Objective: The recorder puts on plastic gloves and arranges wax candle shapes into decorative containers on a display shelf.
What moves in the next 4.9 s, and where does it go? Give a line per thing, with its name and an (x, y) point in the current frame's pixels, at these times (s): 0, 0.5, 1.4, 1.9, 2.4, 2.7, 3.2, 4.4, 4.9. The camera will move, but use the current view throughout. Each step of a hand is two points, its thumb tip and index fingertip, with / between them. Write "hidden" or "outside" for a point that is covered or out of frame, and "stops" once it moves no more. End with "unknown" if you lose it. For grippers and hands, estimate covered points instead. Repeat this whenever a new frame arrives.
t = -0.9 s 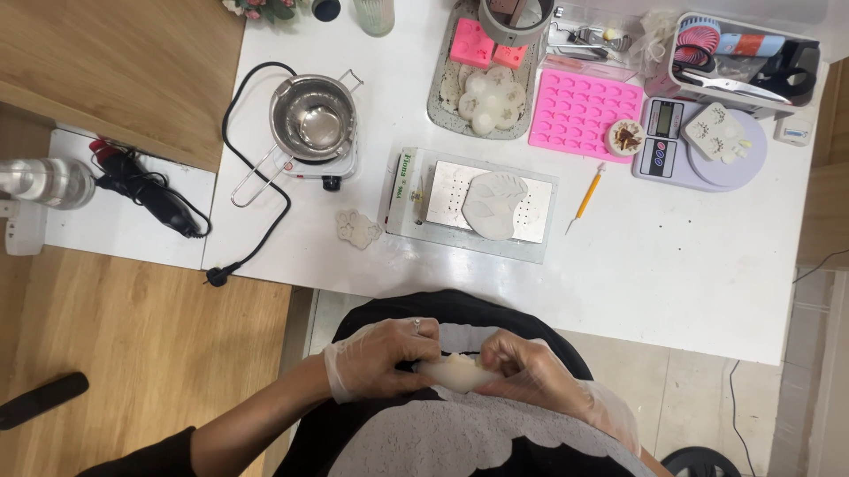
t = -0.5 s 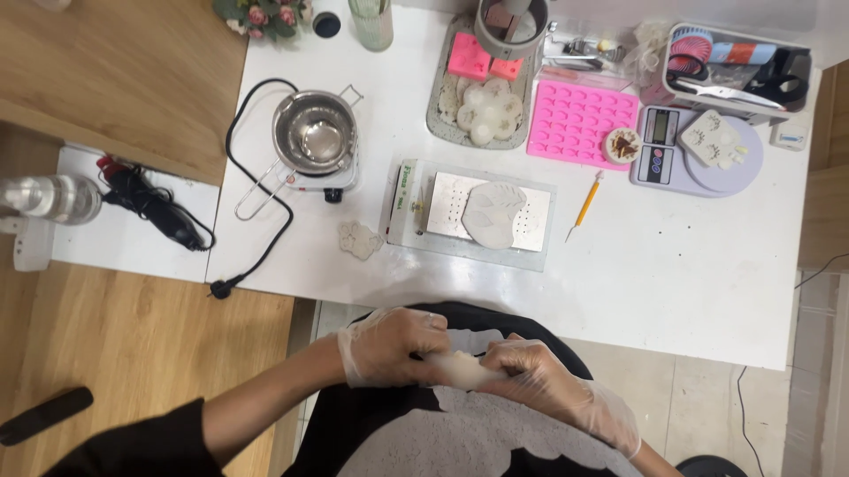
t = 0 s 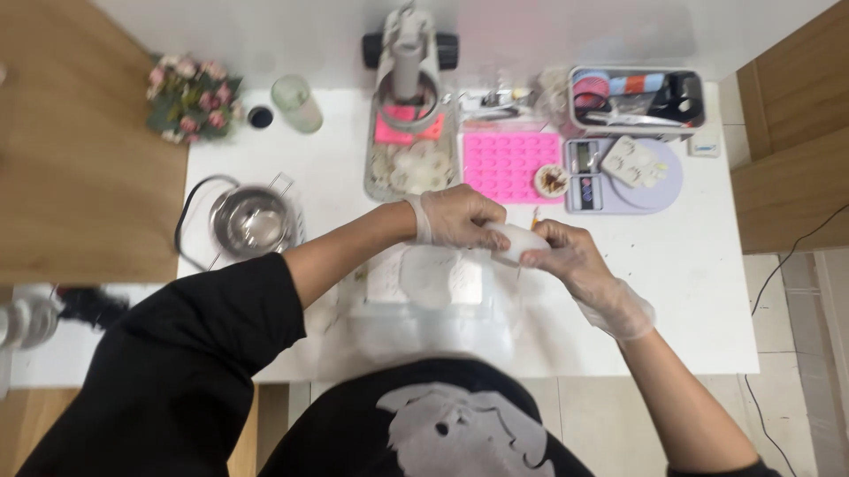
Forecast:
translucent silicone mold: (516, 244) (520, 176) (512, 170) (506, 171) (507, 167) (503, 180) (509, 165) (454, 268) (440, 298)
left hand: (503, 254)/(495, 242) (508, 195)/(500, 185) (499, 184)/(496, 182) (505, 179)/(494, 177) (508, 171)/(494, 173) (503, 175)/(488, 179) (503, 163)/(497, 163) (452, 280)/(447, 272) (423, 293)/(421, 289)
right hand: (514, 264)/(527, 256) (531, 174)/(532, 176) (523, 161)/(522, 156) (516, 169)/(516, 162) (517, 168)/(524, 165) (508, 179)/(519, 178) (509, 174)/(517, 169) (472, 273)/(455, 267) (455, 288)/(427, 287)

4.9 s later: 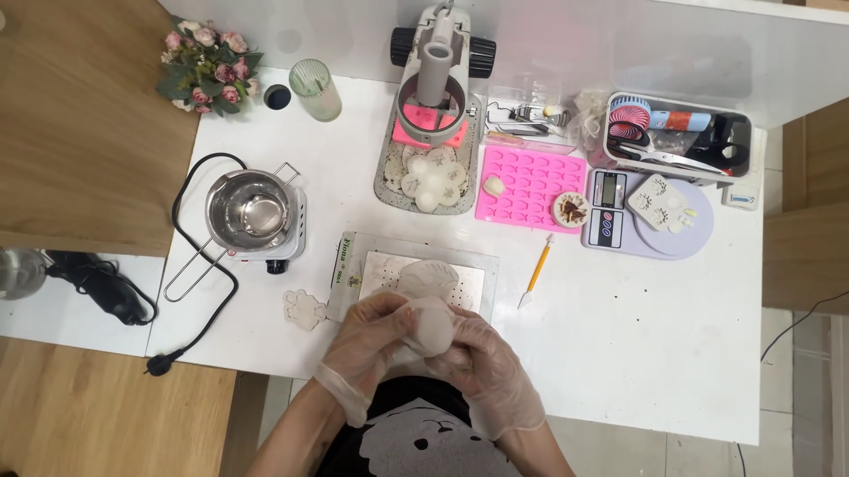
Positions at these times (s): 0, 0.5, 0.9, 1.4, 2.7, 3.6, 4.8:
translucent silicone mold: (431, 326) (444, 329) (570, 287) (570, 305) (566, 300) (566, 300) hidden
white wax flower bud: (494, 187) (494, 187) (494, 187) (496, 183) (598, 345) outside outside
left hand: (414, 318)/(413, 311) (416, 302)/(433, 299) (509, 237)/(503, 202) (482, 192)/(495, 177) (567, 344)/(636, 302) outside outside
right hand: (449, 318)/(420, 311) (467, 328)/(444, 309) (585, 298)/(566, 278) (578, 322)/(574, 317) (580, 361)/(576, 351) outside outside

